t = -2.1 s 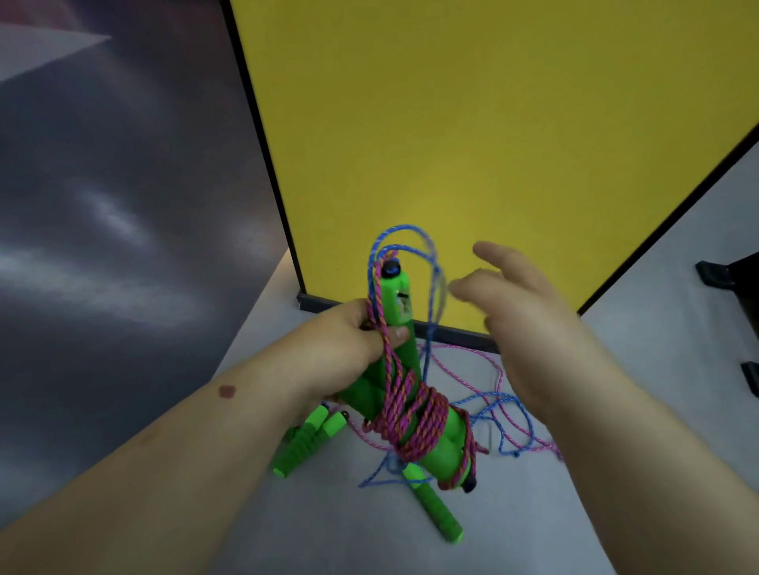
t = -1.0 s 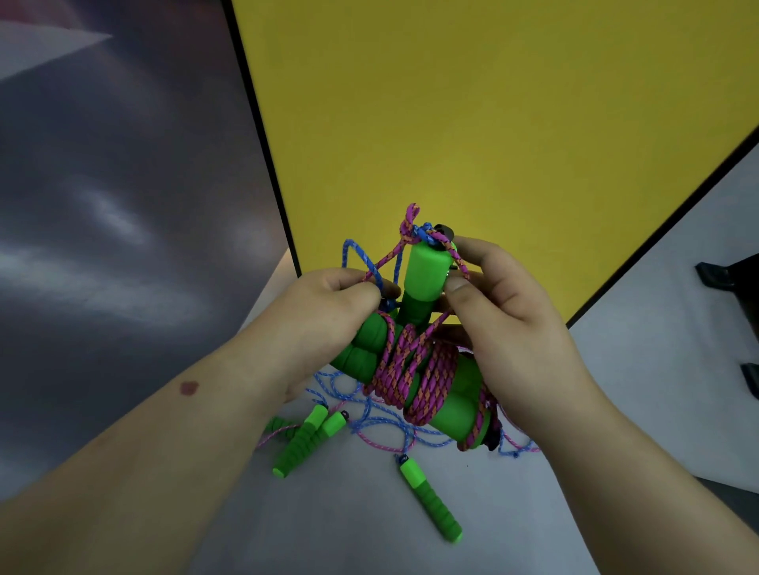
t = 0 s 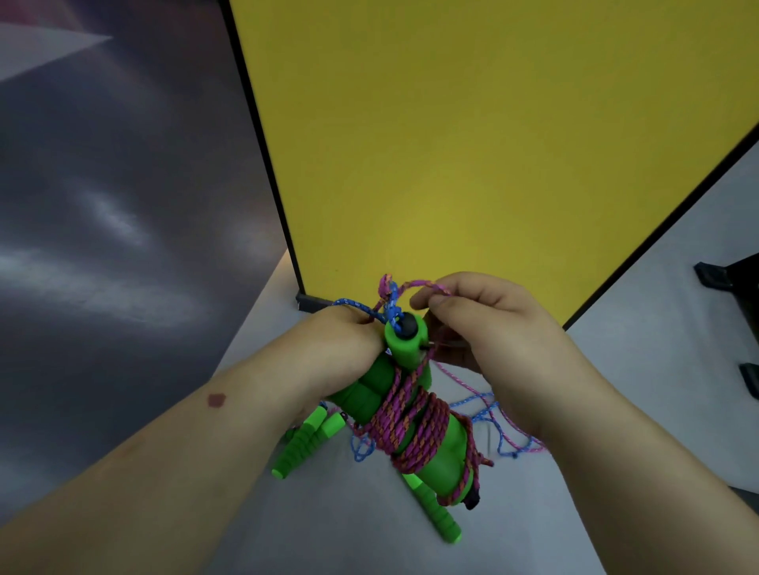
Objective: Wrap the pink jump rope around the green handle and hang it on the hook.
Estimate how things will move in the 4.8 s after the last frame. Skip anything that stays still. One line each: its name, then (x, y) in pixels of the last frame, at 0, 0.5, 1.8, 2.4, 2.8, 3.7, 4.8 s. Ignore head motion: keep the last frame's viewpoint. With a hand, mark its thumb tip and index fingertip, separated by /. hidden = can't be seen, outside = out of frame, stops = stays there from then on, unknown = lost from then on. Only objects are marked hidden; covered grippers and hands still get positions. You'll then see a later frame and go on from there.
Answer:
pink jump rope with green handles: (410, 424) (422, 397) (415, 400) (385, 395) (340, 417) (416, 440) (438, 246)
second blue jump rope with green handles: (407, 338) (428, 283) (415, 325) (422, 290) (450, 259) (420, 393) (420, 393)
left hand: (383, 331)/(382, 348) (396, 313)/(388, 323) (381, 313)/(427, 313) (364, 301)/(387, 313) (343, 327)/(339, 347) (420, 329)/(418, 336) (400, 264)/(417, 277)
right hand: (430, 298)/(409, 308) (414, 328)/(404, 307) (413, 343)/(407, 308) (422, 305)/(411, 279) (481, 240)/(474, 255) (442, 285)/(430, 269) (439, 293)/(418, 308)

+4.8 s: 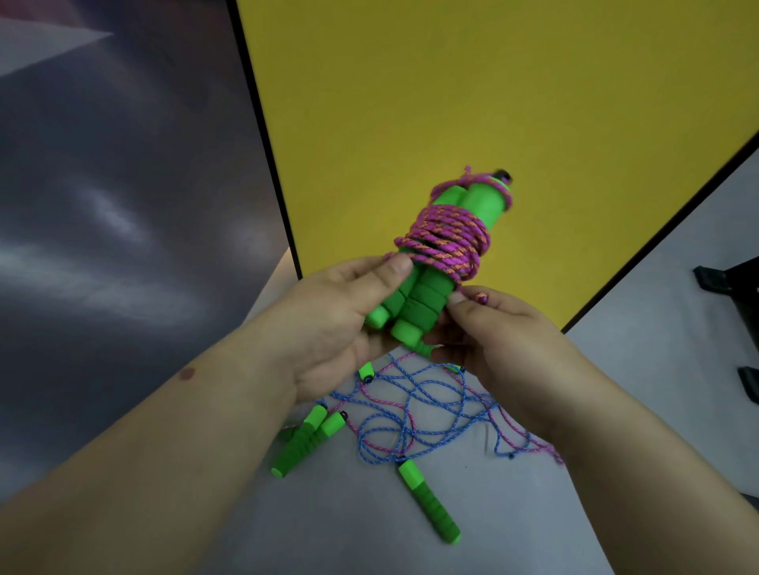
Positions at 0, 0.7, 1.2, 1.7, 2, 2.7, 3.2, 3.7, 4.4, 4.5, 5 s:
pink jump rope with green handles: (444, 247) (381, 228) (380, 235) (404, 251) (418, 293) (447, 263) (421, 309) (426, 309) hidden hidden hidden
left hand: (405, 264)/(421, 277) (386, 270)/(393, 278) (384, 292)/(392, 273) (407, 314)/(403, 284) (412, 352)/(408, 282) (423, 250)/(431, 262) (409, 286)/(419, 288) (422, 274)/(432, 284) unknown
right hand: (443, 293)/(423, 308) (437, 309)/(426, 309) (434, 326)/(429, 282) (443, 309)/(440, 286) (443, 292)/(436, 244) (422, 290)/(446, 254) (459, 267)/(451, 230) (448, 273)/(439, 283) unknown

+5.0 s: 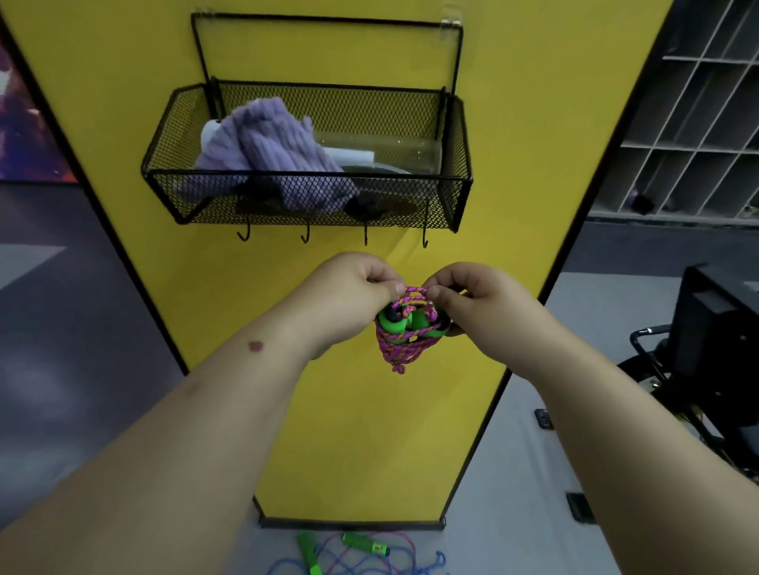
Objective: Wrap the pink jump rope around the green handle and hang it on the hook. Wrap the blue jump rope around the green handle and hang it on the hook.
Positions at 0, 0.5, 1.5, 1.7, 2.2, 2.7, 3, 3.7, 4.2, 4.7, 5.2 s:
pink jump rope with green handles: (409, 326) (428, 289) (423, 298) (419, 298) (419, 298) (417, 331) (422, 333) hidden hidden hidden hidden
left hand: (407, 285)/(408, 295) (414, 236)/(423, 245) (406, 235)/(416, 241) (396, 244)/(418, 238) (382, 256)/(393, 260) (399, 263)/(405, 254) (398, 283)/(401, 268) (308, 570)/(304, 519) outside outside outside
right hand: (429, 287)/(427, 300) (441, 241)/(446, 251) (438, 247)/(431, 253) (439, 246)/(432, 256) (439, 243)/(431, 249) (434, 247)/(423, 252) (438, 261)/(432, 263) outside/(361, 532) outside outside outside

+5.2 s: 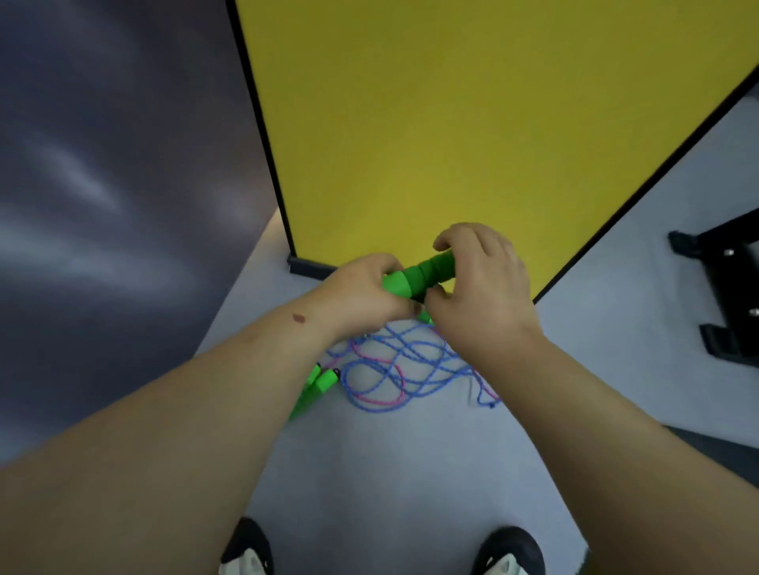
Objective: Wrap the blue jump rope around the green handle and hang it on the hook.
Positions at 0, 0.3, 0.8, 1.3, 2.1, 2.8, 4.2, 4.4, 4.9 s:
blue jump rope with green handles: (417, 277) (419, 232) (450, 269) (467, 277) (438, 275) (368, 250) (400, 258) (457, 292) (415, 247)
left hand: (420, 308)/(406, 293) (424, 254)/(432, 254) (515, 298)/(483, 267) (497, 305)/(484, 302) (496, 242)/(482, 246) (371, 199)/(373, 210) (433, 226)/(431, 220) (490, 295)/(495, 284) (446, 231)/(450, 210)
right hand: (440, 297)/(434, 253) (425, 298)/(464, 243) (494, 227)/(483, 243) (529, 219)/(533, 164) (509, 236)/(503, 226) (490, 245)/(473, 256) (463, 281)/(447, 293) (504, 235)/(487, 232) (488, 246)/(466, 255)

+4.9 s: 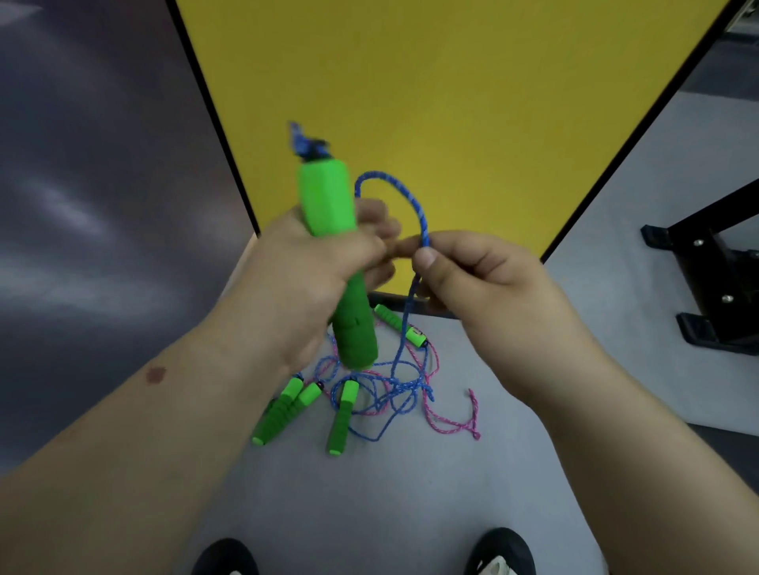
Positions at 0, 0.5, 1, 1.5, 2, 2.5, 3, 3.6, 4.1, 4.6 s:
blue jump rope with green handles: (343, 261) (320, 242) (332, 248) (372, 271) (357, 275) (384, 310) (353, 327) (315, 250) (347, 266) (355, 266)
left hand: (383, 243)/(387, 223) (361, 200)/(358, 192) (377, 212)/(369, 204) (434, 274)/(416, 263) (401, 241)/(404, 236) (446, 311)/(446, 306) (406, 325)/(404, 328) (335, 199)/(338, 204) (390, 245)/(393, 247) (409, 251)/(402, 248)
right hand: (419, 255)/(397, 265) (395, 277)/(383, 287) (389, 292)/(375, 297) (448, 230)/(429, 231) (427, 243)/(408, 245) (479, 215)/(466, 217) (477, 229)/(465, 217) (384, 294)/(372, 309) (402, 270)/(379, 289) (421, 246)/(399, 252)

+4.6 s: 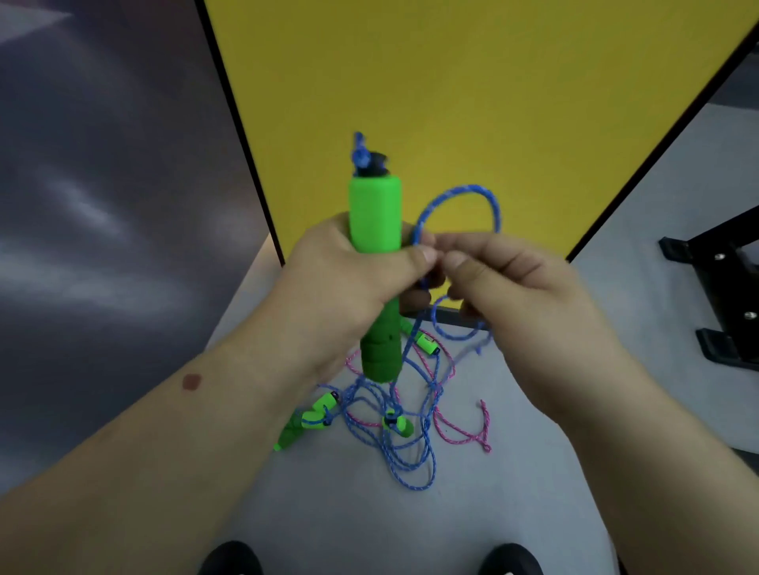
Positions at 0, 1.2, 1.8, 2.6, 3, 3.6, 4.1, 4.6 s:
blue jump rope with green handles: (379, 273) (374, 274) (363, 277) (383, 326) (373, 320) (388, 291) (413, 310) (382, 292)
second blue jump rope with green handles: (398, 424) (398, 424) (377, 434) (423, 407) (450, 406) (385, 378) (403, 458) (403, 458)
left hand: (434, 259)/(427, 256) (429, 258)/(422, 251) (415, 255)/(412, 255) (429, 336)/(410, 309) (388, 302)/(394, 292) (417, 303)/(419, 267) (433, 321)/(432, 294) (405, 242)/(420, 265)
right hand: (447, 255)/(426, 260) (444, 264)/(420, 267) (455, 246)/(438, 228) (463, 234)/(442, 228) (475, 228)/(454, 221) (484, 212)/(464, 205) (517, 195)/(504, 186) (389, 306)/(388, 257)

